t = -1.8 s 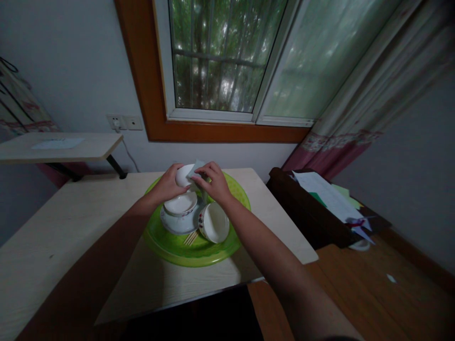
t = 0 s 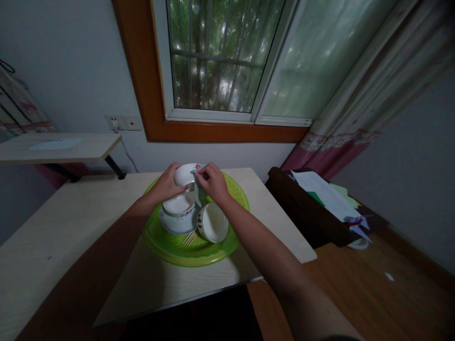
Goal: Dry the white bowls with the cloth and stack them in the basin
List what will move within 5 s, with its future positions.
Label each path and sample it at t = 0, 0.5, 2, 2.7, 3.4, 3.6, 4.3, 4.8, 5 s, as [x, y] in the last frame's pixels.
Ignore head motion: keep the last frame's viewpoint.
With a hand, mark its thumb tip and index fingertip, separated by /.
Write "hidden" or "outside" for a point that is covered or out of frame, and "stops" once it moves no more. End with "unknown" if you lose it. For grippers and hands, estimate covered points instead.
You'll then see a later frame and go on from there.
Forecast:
pale blue-grey cloth: [197, 187] [196, 187] [199, 180] [199, 188] [197, 187] [195, 188] [196, 185] [201, 177] [202, 170]
left hand: [187, 186]/[183, 167] [187, 186]/[184, 167] [187, 187]/[185, 168] [185, 189]/[189, 171] [183, 188]/[188, 171] [183, 187]/[188, 171] [184, 188]/[189, 171] [185, 180]/[173, 161] [183, 178]/[173, 161]
right hand: [196, 174]/[198, 176] [195, 175]/[198, 177] [198, 172]/[196, 172] [202, 169]/[202, 172] [201, 170]/[199, 168] [198, 173]/[197, 171] [199, 172]/[197, 171] [202, 170]/[200, 159] [190, 182]/[199, 157]

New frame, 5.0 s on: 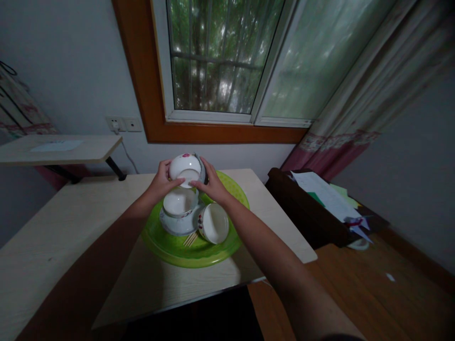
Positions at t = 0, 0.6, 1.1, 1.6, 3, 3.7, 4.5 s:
pale blue-grey cloth: [202, 171] [200, 173] [192, 166] [190, 167] [203, 173] [190, 166] [200, 183]
left hand: [184, 179]/[173, 162] [184, 180]/[180, 169] [180, 175]/[177, 168] [178, 173]/[175, 168] [179, 176]/[174, 165] stops
right hand: [191, 183]/[199, 158] [195, 178]/[194, 163] [199, 174]/[191, 165] [198, 176]/[190, 166] [191, 183]/[196, 161] [190, 183]/[189, 165] [195, 176]/[194, 168]

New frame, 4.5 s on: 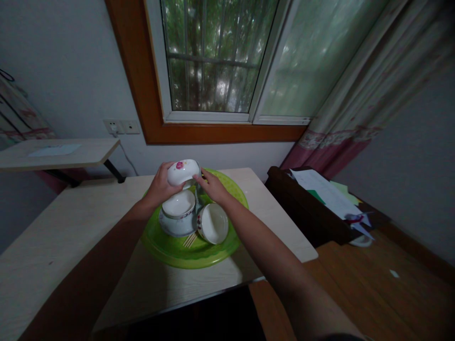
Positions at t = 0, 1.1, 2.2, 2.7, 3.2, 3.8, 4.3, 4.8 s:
white bowl with pink flower: [183, 173] [187, 174] [187, 174] [187, 174] [187, 174] [186, 173] [183, 177] [187, 183]
pale blue-grey cloth: [199, 184] [201, 195] [201, 195] [201, 197] [201, 197] [201, 196] [190, 170] [200, 187]
left hand: [184, 185]/[175, 165] [184, 184]/[182, 166] [184, 185]/[180, 166] [184, 184]/[181, 166] [184, 184]/[181, 167] [185, 185]/[175, 163] [185, 187]/[180, 168] [186, 192]/[188, 175]
right hand: [194, 177]/[193, 168] [192, 184]/[200, 165] [192, 184]/[199, 165] [192, 184]/[200, 165] [192, 184]/[200, 165] [192, 183]/[201, 164] [188, 187]/[188, 166] [198, 172]/[198, 172]

